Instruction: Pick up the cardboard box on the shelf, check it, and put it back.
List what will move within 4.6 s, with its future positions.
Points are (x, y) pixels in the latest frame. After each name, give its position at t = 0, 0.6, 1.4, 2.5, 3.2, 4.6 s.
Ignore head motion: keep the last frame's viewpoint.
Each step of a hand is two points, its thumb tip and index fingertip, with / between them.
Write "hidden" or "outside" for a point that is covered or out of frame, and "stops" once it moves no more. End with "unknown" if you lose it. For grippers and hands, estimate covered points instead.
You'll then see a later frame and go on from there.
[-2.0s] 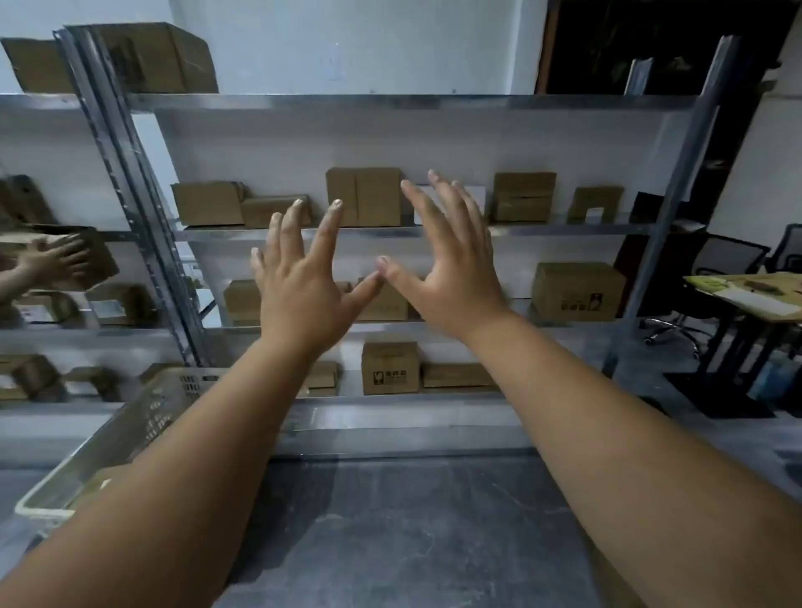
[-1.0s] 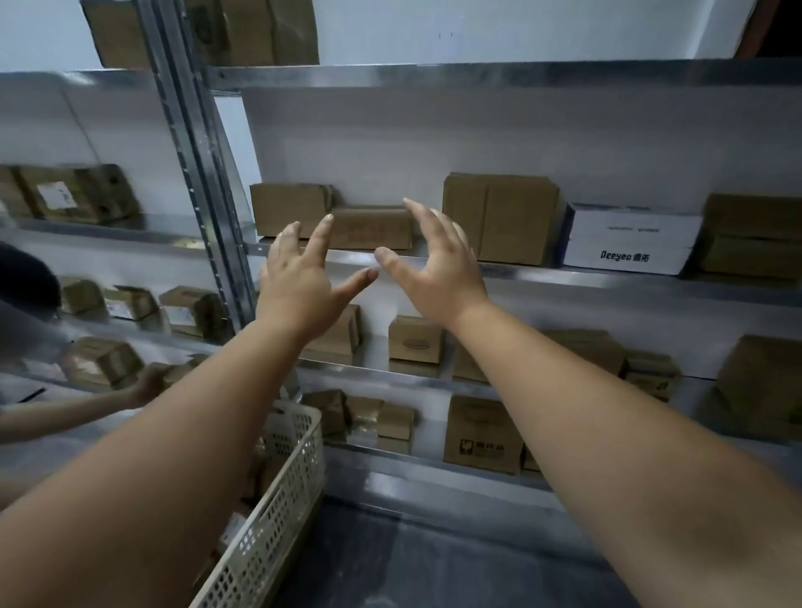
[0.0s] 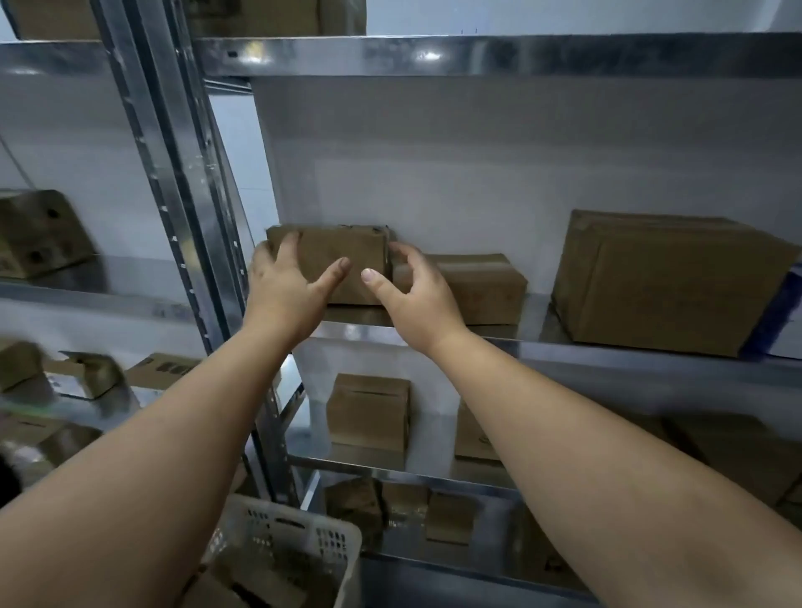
flat cardboard box with white shipping label: (330, 263) (337, 264) (331, 257) (339, 241) (353, 240) (342, 216)
left hand: (348, 256)/(297, 228) (334, 232)/(287, 217) (301, 209)/(267, 213) (286, 202)/(245, 204) (323, 242)/(321, 256) (311, 256)/(260, 178)
right hand: (365, 270)/(392, 243) (356, 263)/(386, 235) (343, 224)/(388, 209) (391, 200)/(410, 190) (370, 240)/(394, 216) (390, 258)/(398, 193)

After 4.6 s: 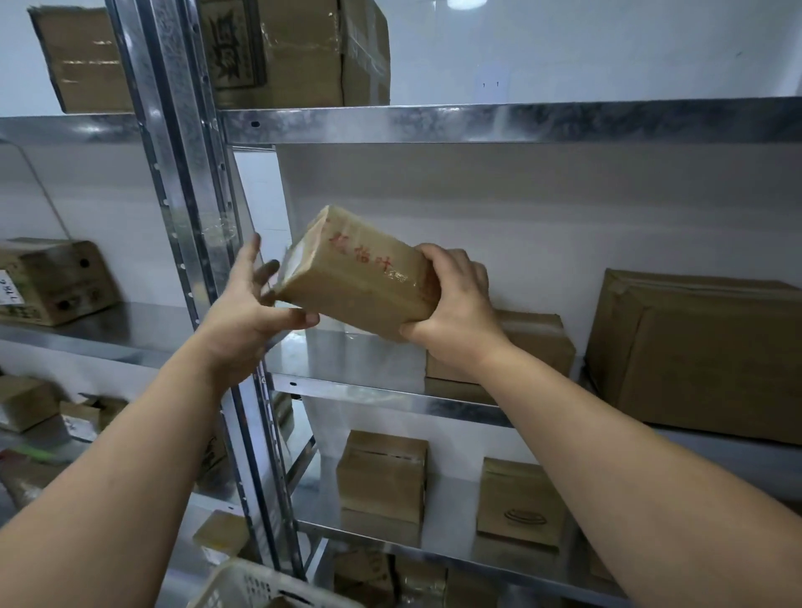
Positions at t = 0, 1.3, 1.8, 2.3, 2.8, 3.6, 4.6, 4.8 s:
flat cardboard box with white shipping label: (356, 275) (371, 289) (369, 292) (385, 286) (374, 280) (379, 306) (373, 300) (369, 312)
left hand: (319, 323)/(273, 239) (336, 326)/(321, 261) (334, 334)/(339, 317) (399, 375)/(365, 266) (340, 343)/(330, 270) (374, 353)/(347, 257) (310, 301)/(294, 269) (349, 343)/(335, 291)
right hand: (404, 323)/(414, 255) (385, 325)/(416, 229) (381, 305)/(398, 279) (382, 261)/(418, 283) (420, 225)/(452, 252) (390, 274)/(422, 264) (392, 328)/(391, 309) (390, 359)/(398, 294)

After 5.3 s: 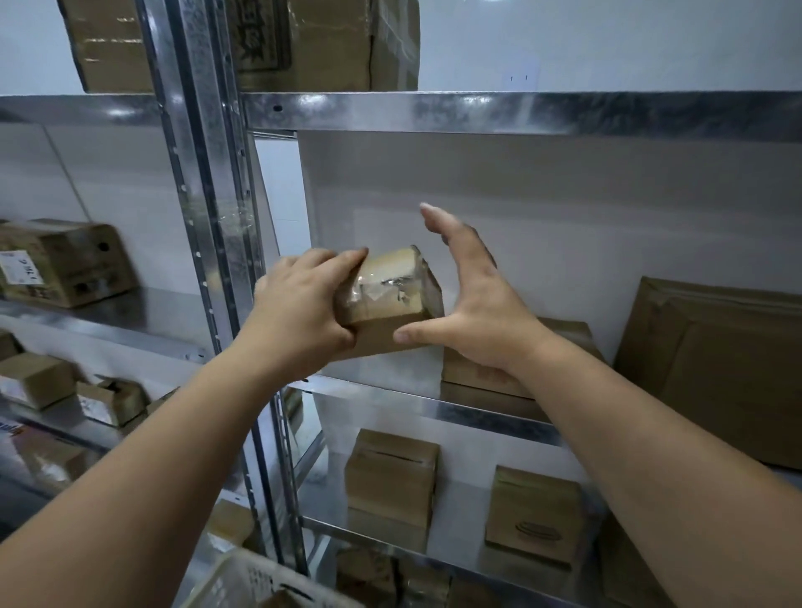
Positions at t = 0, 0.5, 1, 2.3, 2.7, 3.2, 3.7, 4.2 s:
flat cardboard box with white shipping label: (386, 301) (381, 300) (370, 286) (363, 299) (354, 298) (360, 296) (381, 311) (389, 309)
left hand: (360, 333)/(363, 245) (359, 320)/(308, 213) (353, 296)/(271, 240) (361, 306)/(315, 262) (349, 275)/(309, 279) (343, 254)/(285, 254) (331, 328)/(354, 227) (336, 332)/(356, 259)
right hand: (394, 336)/(424, 210) (421, 329)/(428, 261) (404, 318)/(424, 259) (397, 309)/(436, 239) (359, 355)/(404, 262) (372, 334)/(399, 266) (415, 310)/(399, 285) (431, 234)/(414, 262)

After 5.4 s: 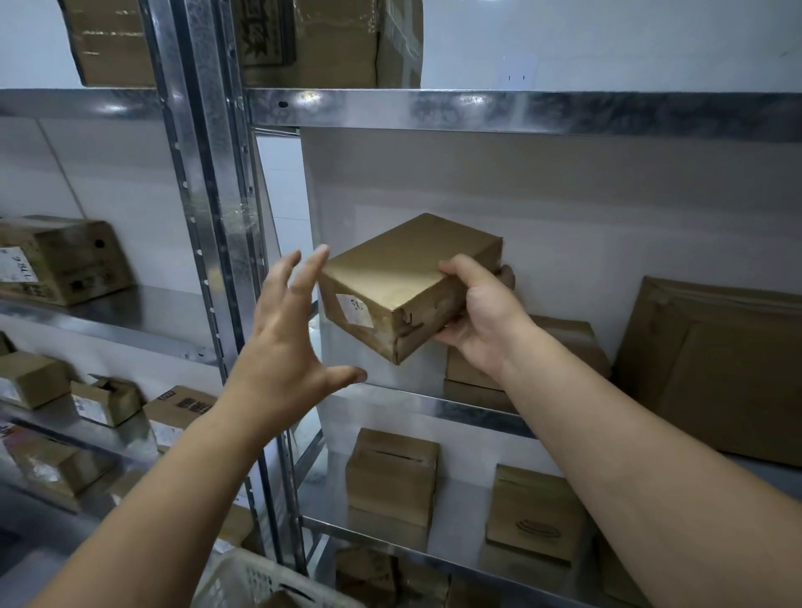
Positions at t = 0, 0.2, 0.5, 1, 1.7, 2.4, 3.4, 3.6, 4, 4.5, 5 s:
flat cardboard box with white shipping label: (411, 283) (407, 279) (401, 272) (388, 295) (380, 300) (369, 326) (372, 321) (371, 322) (376, 314) (363, 272) (374, 271)
left hand: (366, 373)/(327, 247) (394, 378)/(381, 272) (367, 337)/(366, 273) (320, 352)/(315, 278) (312, 312)/(318, 309) (333, 322)/(307, 259) (356, 315)/(304, 250) (330, 311)/(287, 277) (320, 309)/(309, 291) (344, 312)/(291, 251) (371, 318)/(309, 253)
right hand: (433, 269)/(455, 269) (422, 267)/(459, 267) (413, 257)/(447, 265) (473, 236)/(458, 276) (462, 316)/(437, 287) (404, 311)/(420, 223) (409, 319)/(423, 266) (426, 324)/(438, 286) (438, 318)/(440, 293) (444, 248)/(439, 268) (416, 249)/(457, 256)

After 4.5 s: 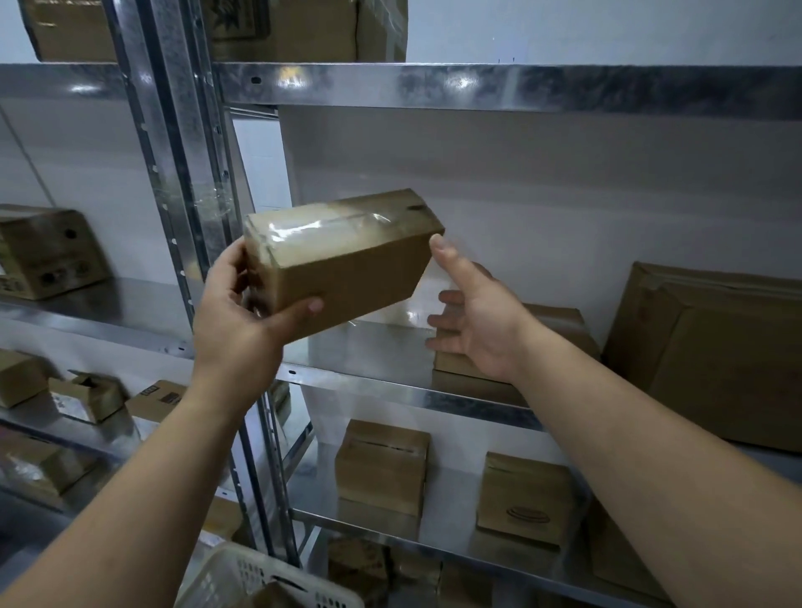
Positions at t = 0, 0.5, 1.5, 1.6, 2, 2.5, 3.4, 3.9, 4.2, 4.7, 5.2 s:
flat cardboard box with white shipping label: (345, 261) (357, 259) (373, 280) (372, 284) (355, 286) (365, 267) (364, 269) (346, 258) (346, 262) (346, 273) (345, 283)
left hand: (325, 302)/(268, 239) (353, 309)/(286, 240) (330, 353)/(293, 260) (323, 345)/(294, 266) (294, 319)/(278, 255) (315, 303)/(259, 274) (337, 316)/(312, 239) (322, 280)/(292, 240) (308, 263)/(320, 241) (305, 266)/(331, 255) (309, 290)/(327, 273)
right hand: (429, 234)/(425, 256) (399, 235)/(444, 243) (427, 322)/(433, 247) (427, 329)/(431, 253) (421, 224)/(406, 253) (420, 286)/(453, 224) (402, 268)/(395, 140) (347, 267)/(378, 253) (341, 263)/(370, 255) (337, 282)/(375, 268) (342, 312)/(376, 290)

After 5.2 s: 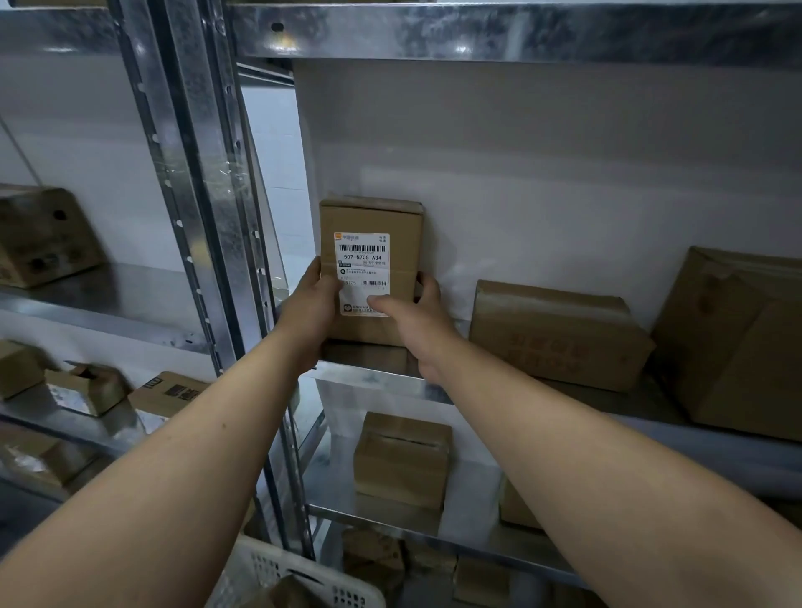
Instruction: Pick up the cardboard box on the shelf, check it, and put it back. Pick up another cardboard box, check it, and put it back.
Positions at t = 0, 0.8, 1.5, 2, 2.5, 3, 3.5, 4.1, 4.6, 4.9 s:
long taped cardboard box with red print: (558, 335) (558, 335) (587, 343) (625, 355) (654, 367) (704, 373) (708, 392) (670, 365) (697, 327) (675, 323)
left hand: (332, 278)/(350, 258) (435, 246)/(417, 207) (517, 310)/(501, 298) (530, 339)/(494, 296) (572, 332)/(545, 309) (594, 335)/(594, 305) (645, 349)/(596, 287) (650, 393)/(580, 310) (630, 410)/(567, 323) (610, 383)/(546, 318)
right hand: (369, 302)/(403, 278) (517, 255)/(544, 231) (598, 326)/(625, 297) (640, 321)/(667, 282) (668, 339)/(666, 318) (626, 397)/(688, 292) (596, 409)/(662, 239) (619, 337)/(687, 245) (653, 296)/(674, 252) (700, 293)/(680, 256)

